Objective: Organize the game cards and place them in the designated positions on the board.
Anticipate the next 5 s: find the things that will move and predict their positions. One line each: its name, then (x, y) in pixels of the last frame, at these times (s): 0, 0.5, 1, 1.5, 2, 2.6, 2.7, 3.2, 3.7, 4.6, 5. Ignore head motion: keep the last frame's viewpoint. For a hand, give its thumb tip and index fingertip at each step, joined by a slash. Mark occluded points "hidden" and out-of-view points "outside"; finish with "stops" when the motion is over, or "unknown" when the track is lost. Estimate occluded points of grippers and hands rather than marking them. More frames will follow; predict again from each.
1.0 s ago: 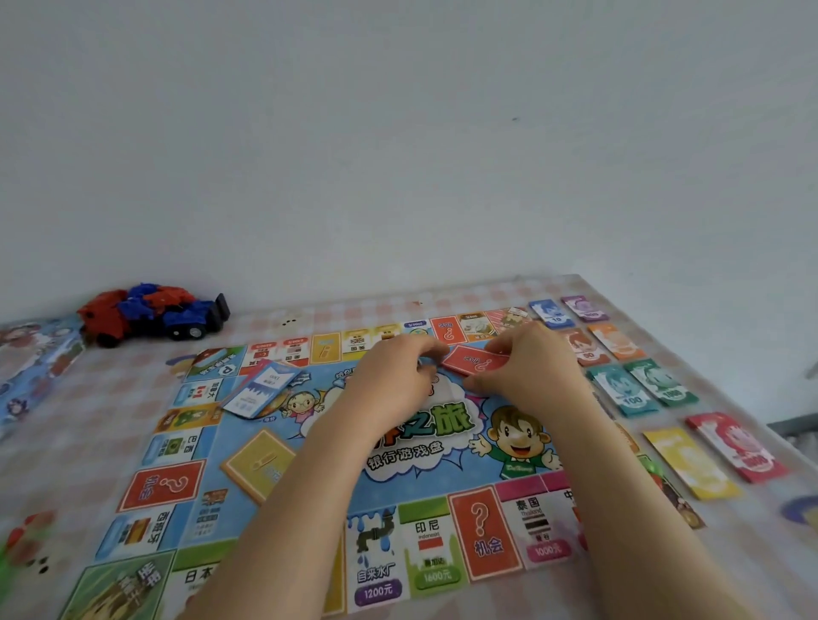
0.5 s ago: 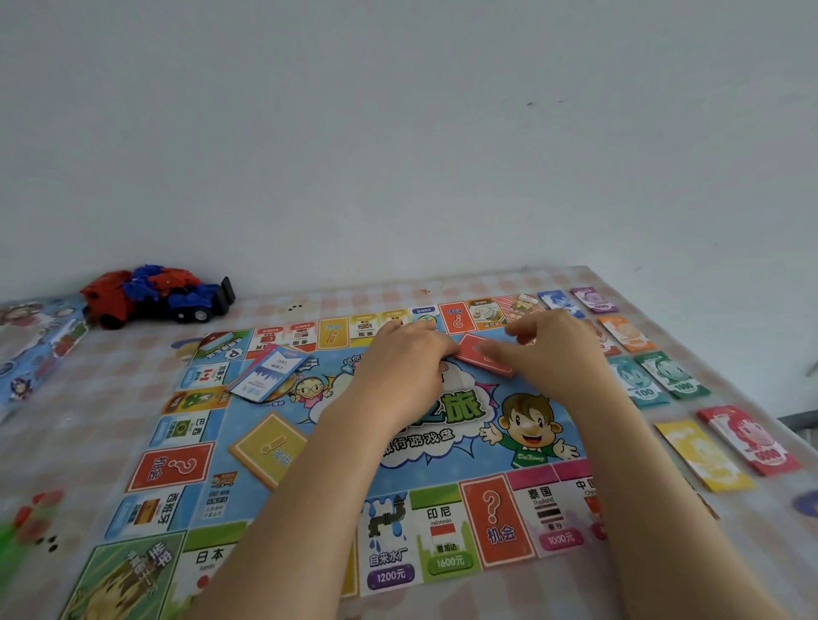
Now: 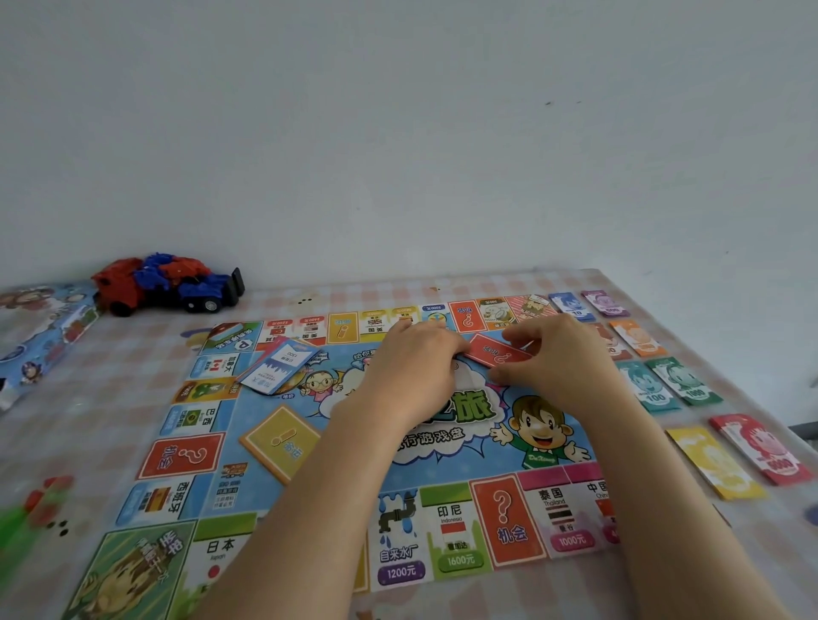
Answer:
blue and white card stack: (277, 366) (277, 366) (277, 366) (292, 356) (287, 349) (286, 318) (292, 319) (297, 337) (299, 343) (299, 344) (290, 327)
left hand: (456, 348)/(476, 331) (431, 313)/(446, 286) (290, 335)/(268, 322) (312, 366)/(285, 344) (297, 345)/(288, 339) (276, 327)/(286, 309) (277, 328)/(289, 314) (298, 334)/(309, 324) (306, 338)/(319, 331) (290, 340)/(297, 347) (280, 328)/(285, 326)
right hand: (482, 365)/(501, 321) (483, 316)/(486, 300) (335, 295)/(329, 285) (336, 310)/(327, 301) (308, 329)/(302, 333) (312, 318)/(315, 320) (311, 323)/(316, 324) (305, 299)/(305, 313) (304, 295)/(318, 337) (322, 302)/(327, 344) (312, 273)/(313, 311)

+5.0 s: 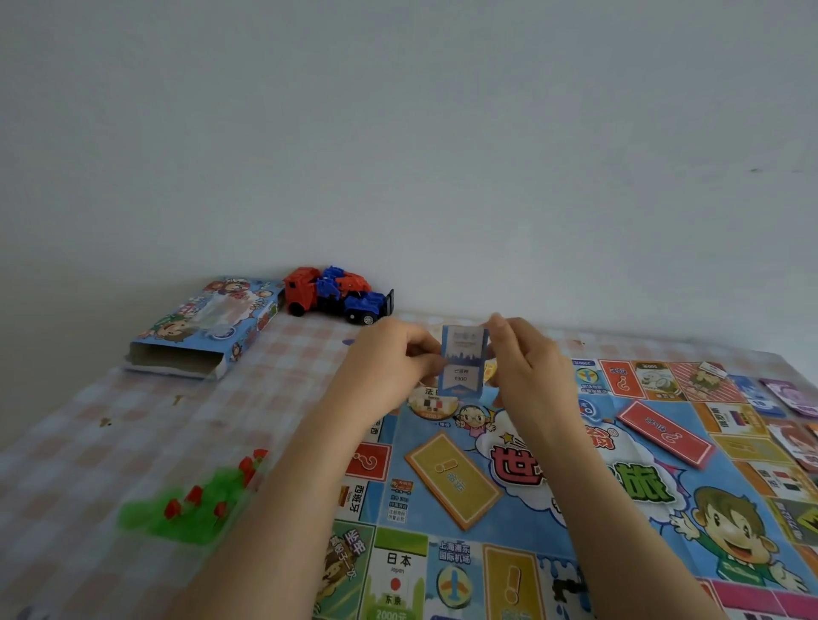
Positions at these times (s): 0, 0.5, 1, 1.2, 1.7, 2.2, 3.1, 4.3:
blue and white card stack: (463, 359) (339, 317) (307, 351) stops
left hand: (446, 357)/(449, 355) (322, 314)/(320, 315) (292, 350)/(285, 352) (294, 347)/(286, 352) (251, 329)/(253, 334) (191, 421)/(205, 390) (361, 458)/(338, 433) (327, 425)/(325, 426)
right hand: (495, 313)/(482, 347) (390, 317)/(379, 313) (344, 338)/(336, 319) (336, 337)/(328, 317) (287, 374)/(301, 348) (250, 452)/(265, 390) (494, 421)/(492, 385) (519, 454)/(515, 409)

